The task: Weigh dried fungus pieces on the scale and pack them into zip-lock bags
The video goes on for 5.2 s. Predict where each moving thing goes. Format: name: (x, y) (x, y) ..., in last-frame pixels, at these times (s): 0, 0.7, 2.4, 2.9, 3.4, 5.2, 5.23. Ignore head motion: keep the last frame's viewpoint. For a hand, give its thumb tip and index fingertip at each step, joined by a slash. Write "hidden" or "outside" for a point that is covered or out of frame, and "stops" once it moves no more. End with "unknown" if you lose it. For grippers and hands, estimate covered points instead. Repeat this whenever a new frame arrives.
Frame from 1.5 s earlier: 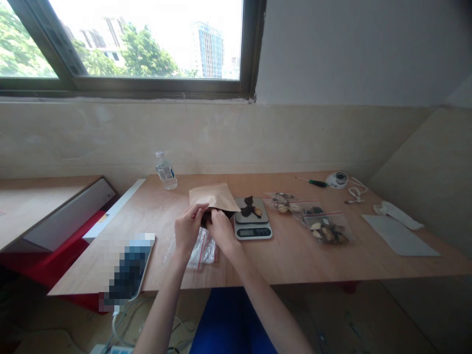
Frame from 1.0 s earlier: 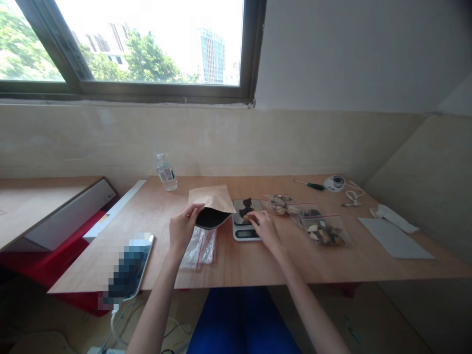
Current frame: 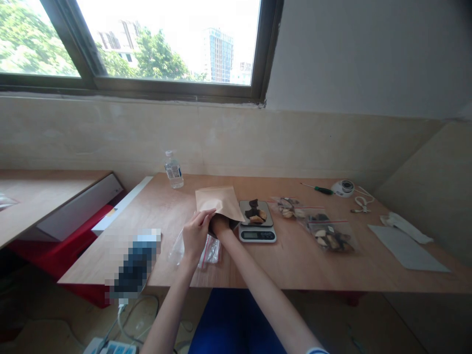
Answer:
right hand: (207, 213)/(198, 209) (212, 232)/(209, 225) (218, 214)/(213, 207) unknown

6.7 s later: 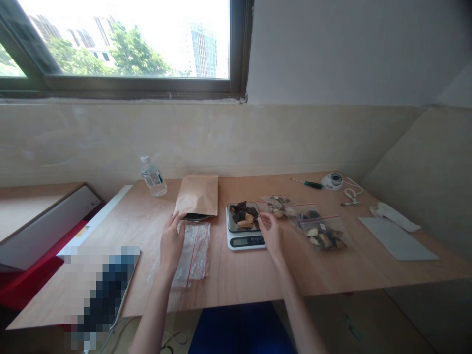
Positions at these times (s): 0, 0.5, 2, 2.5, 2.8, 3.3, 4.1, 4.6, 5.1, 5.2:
clear zip-lock bag with red seal: hidden hidden (228, 264) (222, 258) (224, 257) (232, 250) (229, 253) (227, 259) stops
bunch of dark and tan dried fungus pieces: (243, 215) (243, 215) (243, 215) (243, 215) (242, 215) (236, 214) (234, 234) (228, 244) (227, 251) (226, 251)
left hand: (185, 223)/(188, 215) (196, 252)/(195, 251) (212, 258)/(212, 259) (205, 247)/(204, 250) (209, 246)/(206, 249) (218, 243)/(216, 240) (215, 246)/(215, 245) (213, 248)/(213, 248) (210, 248)/(209, 248) (210, 248)/(207, 248)
right hand: (260, 219)/(260, 215) (275, 251)/(269, 250) (258, 238)/(253, 241) (248, 225)/(246, 215) (254, 222)/(247, 215) (243, 217)/(233, 213) (239, 231)/(229, 232) (228, 248)/(210, 244) (233, 218)/(241, 200) (237, 218)/(239, 209)

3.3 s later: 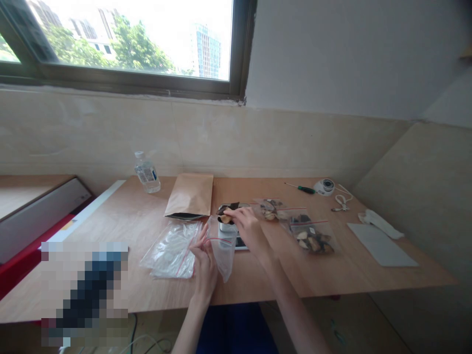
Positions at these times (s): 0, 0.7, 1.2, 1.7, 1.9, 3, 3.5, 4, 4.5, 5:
clear zip-lock bag with red seal: (221, 250) (218, 252) (216, 259) (217, 257) (216, 256) (215, 251) (216, 250) (212, 251) (219, 249) (232, 257)
bunch of dark and tan dried fungus pieces: (228, 214) (224, 234) (217, 243) (217, 251) (216, 250) (215, 248) (214, 248) (212, 249) (219, 252) (232, 260)
left hand: (208, 242)/(206, 239) (204, 245)/(205, 244) (202, 247)/(202, 247) (200, 247)/(199, 248) (200, 247)/(197, 247) (196, 242)/(196, 245) (196, 244)/(196, 245) (192, 242)/(192, 240) (196, 251)/(200, 241) (212, 240)/(213, 237)
right hand: (235, 217)/(224, 213) (229, 231)/(219, 232) (217, 248)/(200, 242) (226, 219)/(234, 201) (229, 219)/(231, 209) (223, 208)/(229, 199) (238, 210)/(237, 201) (211, 229)/(205, 211) (225, 242)/(227, 225) (253, 239)/(242, 240)

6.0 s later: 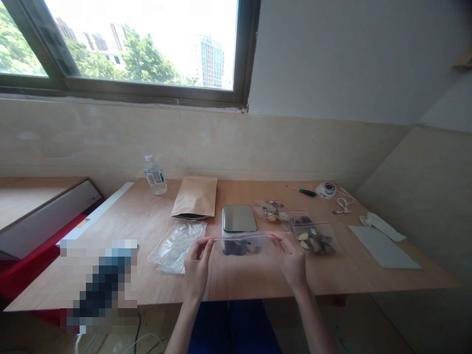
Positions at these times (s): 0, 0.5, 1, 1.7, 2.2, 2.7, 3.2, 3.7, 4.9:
clear zip-lock bag with red seal: (242, 249) (238, 247) (235, 254) (233, 255) (232, 256) (232, 259) (233, 260) (233, 261) (286, 243)
bunch of dark and tan dried fungus pieces: (239, 248) (235, 249) (230, 257) (230, 257) (229, 258) (230, 260) (232, 260) (232, 259) (283, 243)
left hand: (212, 242)/(213, 242) (216, 245)/(217, 244) (218, 251)/(221, 251) (220, 250)/(224, 252) (221, 252)/(224, 252) (219, 251)/(222, 251) (217, 249)/(219, 249) (215, 248)/(218, 250) (220, 238)/(226, 235)
right hand: (271, 237)/(267, 236) (265, 238)/(264, 231) (227, 245)/(229, 252) (231, 246)/(233, 254) (233, 243)/(230, 249) (235, 243)/(236, 253) (237, 244)/(239, 252) (241, 245)/(244, 251) (302, 225)/(299, 229)

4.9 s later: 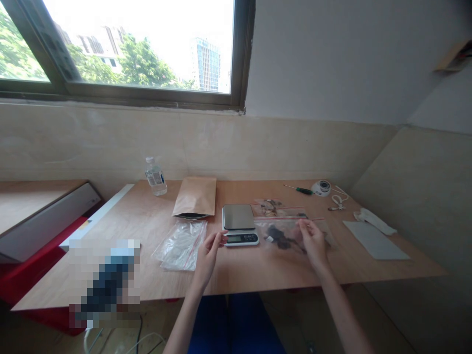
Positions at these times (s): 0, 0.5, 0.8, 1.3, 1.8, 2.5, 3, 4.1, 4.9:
brown paper pouch: (195, 198) (197, 197) (198, 194) (204, 205) stops
clear zip-lock bag with red seal: (284, 238) (293, 232) (294, 229) (293, 233) stops
bunch of dark and tan dried fungus pieces: (281, 238) (287, 232) (287, 228) (290, 233) stops
handful of tan dried fungus pieces: hidden hidden hidden hidden hidden (206, 222) (239, 209) (237, 215) (238, 214)
left hand: (221, 235)/(227, 232) (185, 215)/(189, 200) (188, 203)/(192, 200) (194, 201)/(195, 199) (201, 212)/(202, 208) (202, 211)/(205, 208) (193, 206)/(195, 203) stops
right hand: (299, 221)/(297, 225) (290, 228)/(294, 218) (287, 227)/(291, 218) (201, 222)/(199, 223) (193, 214)/(189, 215) (216, 226)/(199, 217) (242, 213)/(233, 205) (240, 203)/(238, 200) (225, 223)/(218, 226)

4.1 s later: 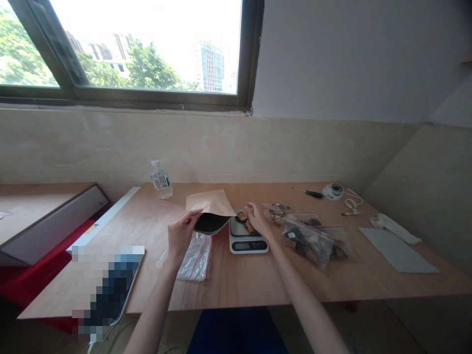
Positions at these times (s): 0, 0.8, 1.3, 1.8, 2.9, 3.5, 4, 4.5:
left hand: (201, 215)/(202, 211) (202, 215)/(203, 211) (200, 224)/(203, 218) (201, 223)/(204, 219) (202, 221)/(204, 216) (204, 224)/(206, 219) (203, 229)/(205, 223) (203, 229)/(206, 224)
right hand: (247, 207)/(246, 204) (233, 230)/(226, 233) (196, 223)/(188, 219) (208, 227)/(197, 228) (259, 233)/(253, 223) (215, 238)/(206, 229) unknown

